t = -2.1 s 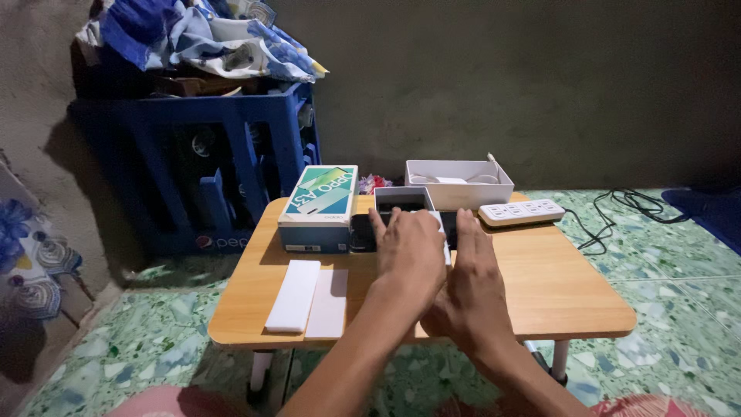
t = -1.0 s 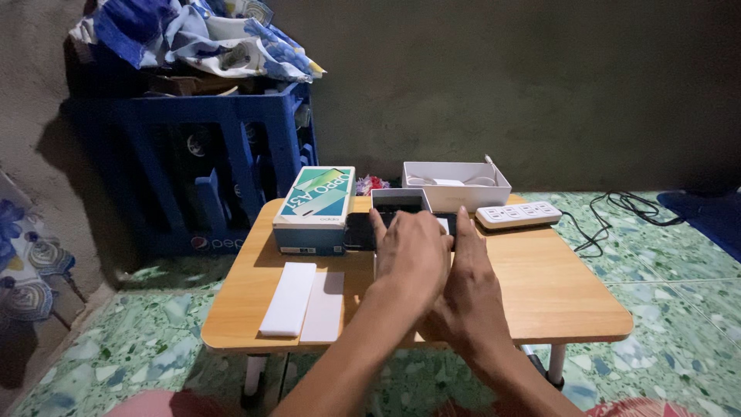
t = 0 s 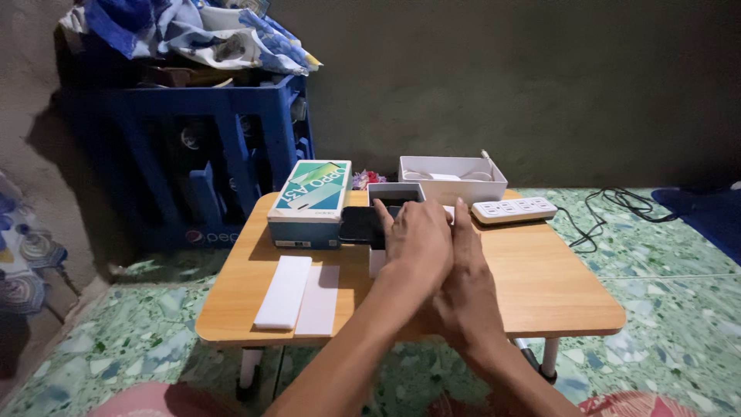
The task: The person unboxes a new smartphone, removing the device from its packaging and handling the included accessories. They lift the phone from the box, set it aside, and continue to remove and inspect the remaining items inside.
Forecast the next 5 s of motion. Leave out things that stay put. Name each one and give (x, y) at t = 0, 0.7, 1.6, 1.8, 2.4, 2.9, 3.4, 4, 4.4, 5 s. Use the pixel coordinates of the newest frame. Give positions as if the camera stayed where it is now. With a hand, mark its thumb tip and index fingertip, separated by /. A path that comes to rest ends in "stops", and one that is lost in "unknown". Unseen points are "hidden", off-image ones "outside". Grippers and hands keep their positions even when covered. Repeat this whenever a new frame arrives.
black smartphone: (396, 225) (399, 228) (400, 229) (399, 228) (397, 230) (400, 229) (407, 231) (406, 228) (412, 228) (413, 229)
small white wipe: (447, 217) (437, 226) (430, 226) (425, 230) (405, 235) (388, 233) (392, 233) (382, 232) (379, 225) (373, 225)
left hand: (451, 212)/(437, 233) (445, 235)/(440, 238) (434, 219)/(426, 227) (427, 230)/(423, 245) (408, 232)/(406, 247) (387, 231)/(387, 255) (392, 228)/(391, 233) (379, 228)/(378, 238) (378, 218)/(375, 224) (365, 220)/(368, 240)
right hand: (422, 273)/(469, 205) (420, 274)/(471, 204) (412, 278)/(464, 207) (407, 276)/(465, 208) (407, 274)/(459, 211) (410, 277)/(446, 220) (408, 291)/(429, 222) (405, 287)/(435, 221) (410, 284)/(438, 224) (412, 289)/(439, 225)

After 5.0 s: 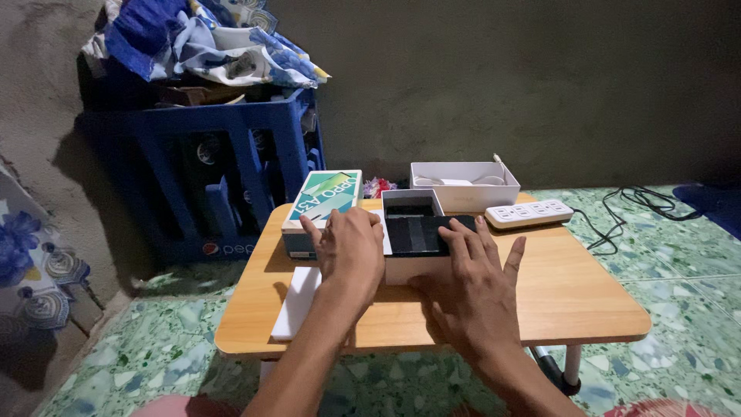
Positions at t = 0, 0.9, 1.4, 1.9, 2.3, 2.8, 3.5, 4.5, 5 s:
small white wipe: (379, 231) (379, 250) (380, 239) (387, 239) (396, 237) (409, 243) (412, 246) (447, 227) (430, 239)
left hand: (370, 226)/(374, 245) (377, 245)/(375, 251) (373, 240)/(375, 257) (382, 239)/(385, 260) (391, 229)/(394, 252) (407, 238)/(408, 260) (414, 242)/(409, 252) (447, 225)/(445, 242) (428, 237)/(429, 254)
right hand: (419, 294)/(444, 229) (419, 292)/(446, 227) (427, 297)/(441, 223) (418, 295)/(440, 225) (425, 298)/(442, 225) (428, 293)/(444, 225) (419, 276)/(468, 214) (418, 285)/(463, 219) (418, 278)/(472, 219)

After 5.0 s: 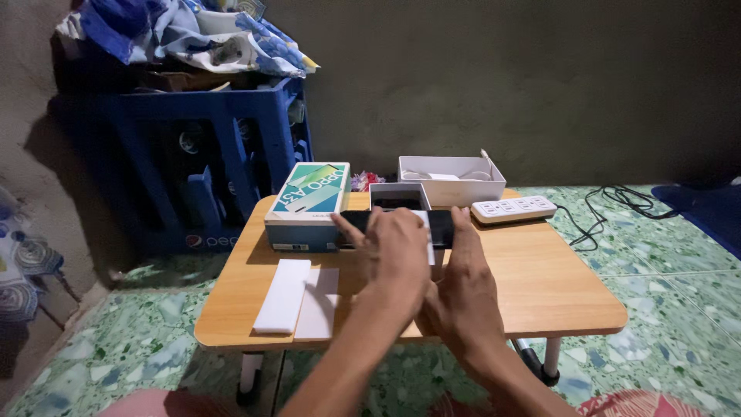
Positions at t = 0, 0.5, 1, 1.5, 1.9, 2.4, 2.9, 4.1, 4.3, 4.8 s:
small white wipe: (420, 234) (415, 239) (455, 221) (376, 229) (421, 229) (371, 232) (395, 222) (385, 227) (387, 223) (383, 218)
left hand: (418, 232)/(418, 249) (415, 236)/(409, 242) (452, 222)/(445, 243) (373, 225)/(369, 236) (409, 217)/(415, 243) (368, 226)/(368, 248) (389, 211)/(392, 221) (400, 237)/(385, 226) (402, 230)/(385, 221) (387, 218)/(384, 218)
right hand: (407, 274)/(463, 214) (418, 275)/(461, 214) (420, 272)/(453, 220) (421, 274)/(462, 217) (420, 273)/(464, 216) (421, 278)/(467, 219) (429, 278)/(472, 217) (431, 237)/(460, 227) (430, 231)/(450, 200) (397, 231)/(409, 214)

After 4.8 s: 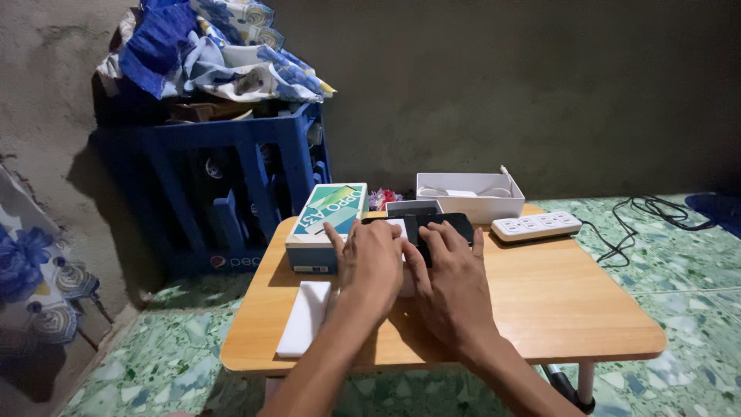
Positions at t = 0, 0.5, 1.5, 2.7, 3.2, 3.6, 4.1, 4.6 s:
small white wipe: (396, 236) (396, 237) (392, 239) (404, 229) (405, 222) (405, 228) stops
left hand: (400, 236)/(397, 237) (398, 238)/(399, 253) (388, 255)/(394, 250) (402, 236)/(403, 231) (403, 229)/(402, 238) (399, 238)/(403, 242) (395, 247)/(402, 256) (399, 240)/(401, 246)
right hand: (410, 250)/(422, 232) (411, 248)/(424, 234) (401, 252)/(437, 223) (415, 244)/(427, 233) stops

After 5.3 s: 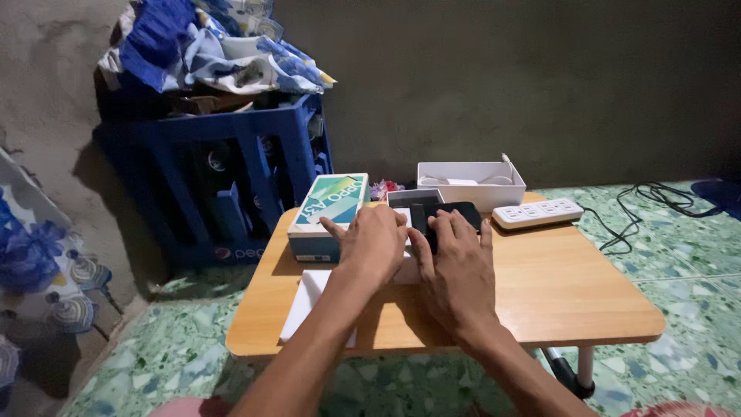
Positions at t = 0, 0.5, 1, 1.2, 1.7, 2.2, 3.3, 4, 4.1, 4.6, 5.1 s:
small white wipe: (403, 224) (396, 225) (386, 229) (385, 221) (386, 226) (389, 227) (410, 211) (427, 207) stops
left hand: (397, 228)/(399, 234) (397, 228)/(397, 238) (389, 226)/(385, 225) (383, 224)/(383, 232) (382, 232)/(382, 250) (396, 226)/(391, 237) (414, 238)/(415, 236) (397, 226)/(406, 228) (399, 233)/(408, 238) (403, 228)/(407, 213) (404, 228)/(398, 230)
right hand: (413, 234)/(431, 220) (422, 227)/(433, 219) (426, 232)/(431, 224) (424, 234)/(429, 221) (423, 233)/(431, 218) (420, 234)/(426, 217) (413, 248)/(426, 219) (416, 222)/(438, 228) (412, 214)/(432, 224) (412, 230)/(422, 207) (419, 215)/(418, 218)

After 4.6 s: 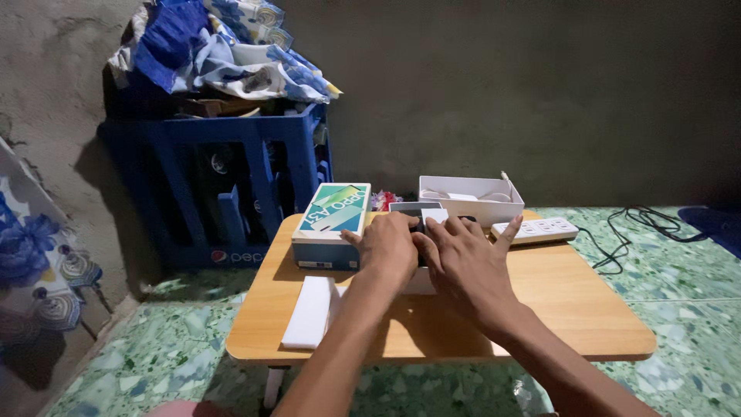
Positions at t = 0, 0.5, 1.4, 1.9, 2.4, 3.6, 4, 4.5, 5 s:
small white wipe: (435, 219) (435, 217) (455, 229) (465, 226) (442, 218) (450, 213) (442, 221) (448, 226) (458, 226)
left hand: (410, 238)/(414, 224) (410, 239)/(405, 240) (405, 238)/(416, 234) (410, 239)/(415, 236) (410, 234)/(417, 235) (412, 236)/(415, 231) (408, 232)/(410, 236) (412, 237)/(414, 230) (413, 236)/(416, 231)
right hand: (421, 241)/(430, 219) (428, 227)/(426, 229) (448, 245)/(456, 242) (452, 234)/(469, 259) (433, 221)/(442, 241) (436, 220)/(454, 240) (414, 225)/(452, 243) (429, 265)/(449, 229) (433, 270)/(462, 229)

